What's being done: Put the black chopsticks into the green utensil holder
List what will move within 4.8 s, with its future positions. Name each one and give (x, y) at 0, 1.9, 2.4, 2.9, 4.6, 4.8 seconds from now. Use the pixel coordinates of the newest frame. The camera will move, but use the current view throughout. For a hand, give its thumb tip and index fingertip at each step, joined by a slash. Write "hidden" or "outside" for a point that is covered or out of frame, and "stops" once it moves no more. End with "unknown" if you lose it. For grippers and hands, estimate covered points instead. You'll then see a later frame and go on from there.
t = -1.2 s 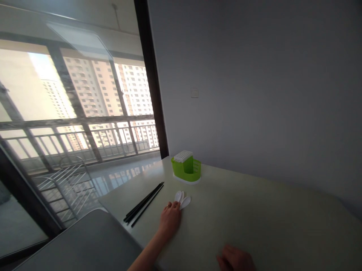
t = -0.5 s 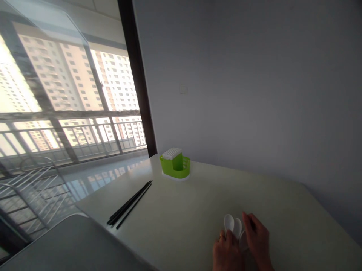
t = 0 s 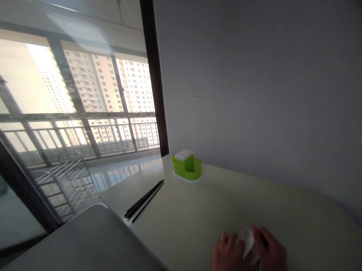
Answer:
green utensil holder: (187, 166) (187, 166) (187, 166) (191, 167) (252, 200) (251, 201)
pair of black chopsticks: (143, 199) (228, 233) stops
pair of black chopsticks: (145, 200) (231, 232) (232, 229) stops
pair of black chopsticks: (148, 202) (232, 232) (235, 229) stops
white soup spoon: (247, 240) (267, 257) stops
right hand: (252, 232)/(257, 243) (228, 248)/(230, 255) (228, 253)/(224, 248) (225, 256)/(220, 246) (228, 256)/(224, 241) (228, 251)/(223, 244)

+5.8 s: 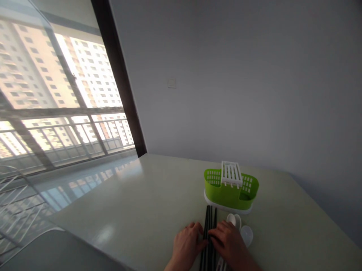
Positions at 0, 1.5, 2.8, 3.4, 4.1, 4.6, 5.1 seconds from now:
pair of black chopsticks: (206, 236) (198, 214) (219, 170) stops
pair of black chopsticks: (210, 236) (210, 236) (210, 236) (210, 236) (188, 216) (187, 218) (207, 215)
left hand: (203, 244)/(201, 235) (201, 218)/(204, 216) (218, 170)/(218, 166) (206, 219)/(204, 217) (185, 214)/(188, 216) (189, 212)/(192, 212) (206, 216)/(211, 215)
right hand: (213, 237)/(208, 235) (201, 229)/(203, 233) (208, 226)/(204, 225) (212, 224)/(206, 220) (207, 230)/(202, 229) (206, 232)/(202, 230) (199, 236)/(199, 236)

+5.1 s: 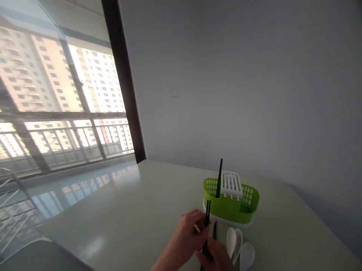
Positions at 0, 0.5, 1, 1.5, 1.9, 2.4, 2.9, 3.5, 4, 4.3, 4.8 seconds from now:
pair of black chopsticks: (206, 229) (204, 234) (200, 218) (211, 172) (216, 179) stops
pair of black chopsticks: (214, 237) (214, 237) (214, 237) (214, 237) (214, 237) (214, 237) (212, 252) (177, 230) (203, 222) (205, 228) (201, 198)
left hand: (205, 230)/(211, 229) (205, 231)/(207, 233) (199, 213)/(202, 214) (212, 166)/(211, 166) (216, 174)/(215, 174) (205, 179)/(206, 178) (210, 240)/(206, 236) (186, 217)/(188, 218) (203, 214)/(205, 211) (206, 220)/(208, 218) (199, 193)/(201, 192)
right hand: (197, 253)/(197, 252) (198, 251)/(196, 251) (201, 247)/(198, 240) (206, 240)/(202, 236) (204, 241)/(201, 240) (213, 231)/(209, 228) (220, 226)/(216, 223) (209, 236)/(206, 235) (201, 247)/(198, 236) (201, 245)/(202, 249) (206, 239)/(203, 229)

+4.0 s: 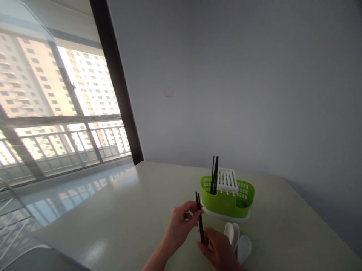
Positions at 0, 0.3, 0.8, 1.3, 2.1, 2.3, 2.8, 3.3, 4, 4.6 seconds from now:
pair of black chopsticks: (200, 218) (202, 224) (196, 195) (207, 174) (211, 176) stops
white soup spoon: (229, 232) (229, 232) (229, 232) (229, 232) (229, 232) (229, 232) (227, 228) (213, 220) (204, 229) (198, 171)
left hand: (201, 212)/(203, 209) (204, 217)/(206, 215) (195, 191)/(197, 190) (208, 167)/(209, 167) (208, 171)/(208, 166) (200, 182)/(202, 182) (225, 230)/(224, 226) (208, 211)/(210, 213) (202, 218)/(203, 215) (191, 166)/(189, 164)
right hand: (200, 244)/(197, 234) (200, 242)/(202, 245) (205, 236)/(202, 227) (207, 231)/(204, 231) (206, 234)/(203, 236) (201, 241)/(206, 250) (205, 240)/(209, 252) (208, 233)/(211, 241) (204, 234)/(207, 240) (214, 227)/(212, 222)

